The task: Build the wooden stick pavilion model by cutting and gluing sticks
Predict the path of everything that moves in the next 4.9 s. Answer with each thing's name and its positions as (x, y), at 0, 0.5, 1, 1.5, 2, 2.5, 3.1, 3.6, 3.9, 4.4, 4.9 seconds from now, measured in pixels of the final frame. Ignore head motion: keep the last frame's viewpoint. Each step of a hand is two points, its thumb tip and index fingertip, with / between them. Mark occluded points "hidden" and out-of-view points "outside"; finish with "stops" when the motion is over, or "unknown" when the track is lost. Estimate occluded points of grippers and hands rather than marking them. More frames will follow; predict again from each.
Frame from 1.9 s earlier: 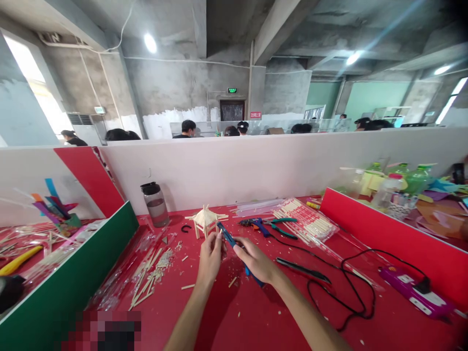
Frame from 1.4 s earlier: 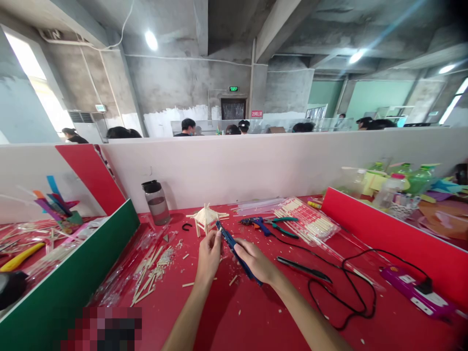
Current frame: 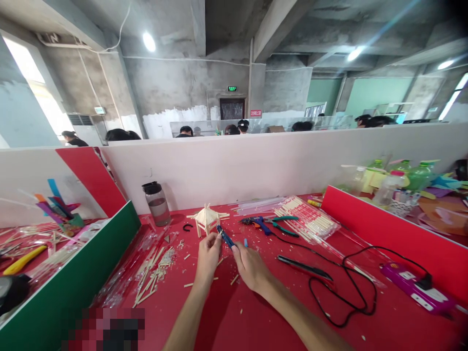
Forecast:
blue-handled cutting pliers: (228, 240) (228, 242) (244, 227) (257, 238) stops
long wooden stick: (219, 236) (219, 237) (219, 236) (229, 240) (233, 246) (233, 245) (205, 282) stops
tiny wooden stick piece: hidden hidden hidden (232, 236) (237, 240) (238, 240) (237, 220) (230, 213) stops
left hand: (224, 234)/(222, 245) (222, 234)/(221, 245) (223, 233)/(223, 244) (233, 240)/(235, 247) (238, 243)/(239, 252) (237, 243)/(240, 252) (195, 230)/(197, 236) (201, 232)/(200, 226) (201, 233)/(203, 230) stops
right hand: (235, 247)/(231, 252) (234, 249)/(232, 254) (248, 234)/(249, 233) (257, 244)/(263, 233) (239, 240)/(239, 244) (240, 239)/(239, 241) (238, 220)/(239, 220) (231, 213)/(231, 214) stops

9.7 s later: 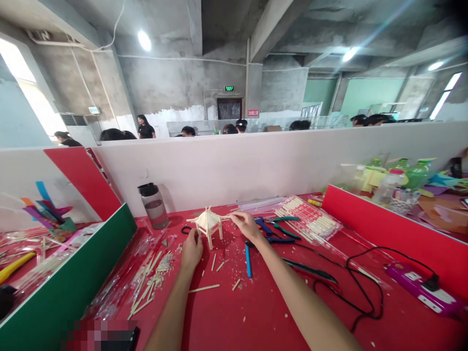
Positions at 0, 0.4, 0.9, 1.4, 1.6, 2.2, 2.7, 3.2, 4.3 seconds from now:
long wooden stick: (204, 289) (204, 289) (204, 289) (204, 289) (204, 289) (204, 289) (204, 289) (204, 289) (220, 266)
tiny wooden stick piece: (229, 215) (228, 216) (228, 216) (229, 215) (228, 216) (228, 216) (233, 213) (237, 239) (230, 258)
left hand: (200, 236)/(202, 235) (200, 236)/(202, 234) (200, 236)/(202, 234) (200, 235)/(202, 234) (200, 235)/(202, 234) (200, 236)/(202, 234) (200, 235)/(201, 232) (186, 239)/(188, 238) (221, 279)/(220, 282)
right hand: (232, 216)/(228, 219) (230, 217)/(227, 219) (230, 218)/(227, 218) (232, 215)/(227, 218) (231, 216)/(227, 216) (231, 217)/(229, 219) (233, 214)/(233, 216) (239, 238)/(236, 242) (232, 261)/(231, 265)

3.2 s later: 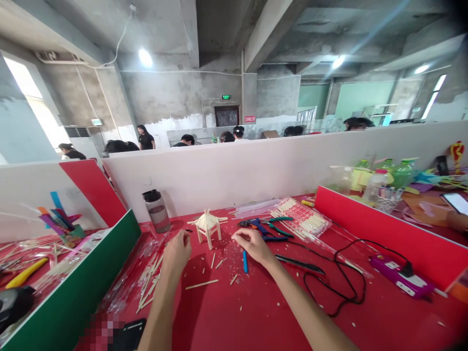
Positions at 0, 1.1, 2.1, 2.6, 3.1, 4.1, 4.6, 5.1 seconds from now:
long wooden stick: (202, 285) (219, 263) (220, 243) (220, 243) (224, 242) (230, 241) (234, 237) (235, 235)
tiny wooden stick piece: (233, 237) (228, 254) (231, 248) (233, 249) (232, 249) (202, 233) (190, 226) (192, 224)
left hand: (187, 239)/(189, 238) (220, 274)/(219, 277) (222, 247)/(222, 248) (223, 249)/(224, 246) (226, 250)/(223, 248) (219, 245)/(217, 247) (195, 224)/(192, 224) (196, 224)/(195, 227)
right hand: (235, 236)/(233, 240) (229, 256)/(228, 261) (232, 249)/(232, 253) (233, 251)/(234, 252) (233, 251)/(237, 251) (229, 245)/(229, 246) (234, 241)/(233, 242) (235, 240)/(234, 241)

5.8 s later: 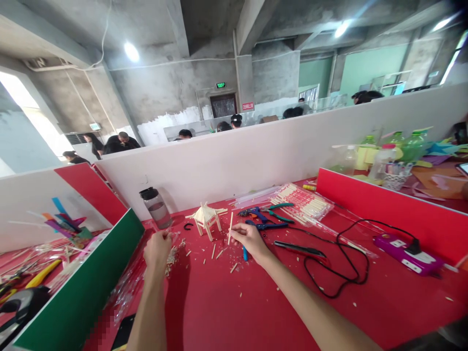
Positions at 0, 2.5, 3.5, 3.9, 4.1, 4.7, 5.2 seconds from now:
left hand: (172, 235)/(171, 237) (211, 236)/(208, 237) (204, 226)/(195, 225) (208, 227)/(205, 229) (210, 227)/(207, 228) (205, 230)/(199, 229) (196, 220)/(194, 225)

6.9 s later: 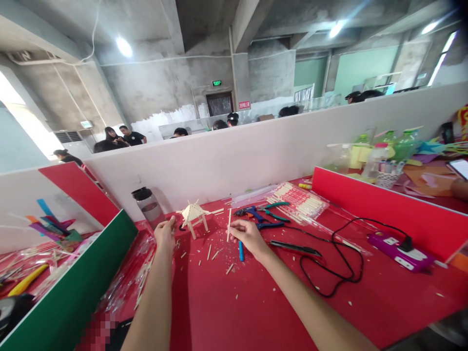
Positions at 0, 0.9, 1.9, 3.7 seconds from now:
left hand: (175, 216)/(169, 222) (173, 239)/(171, 239) (212, 222)/(210, 219) (172, 241)/(172, 240)

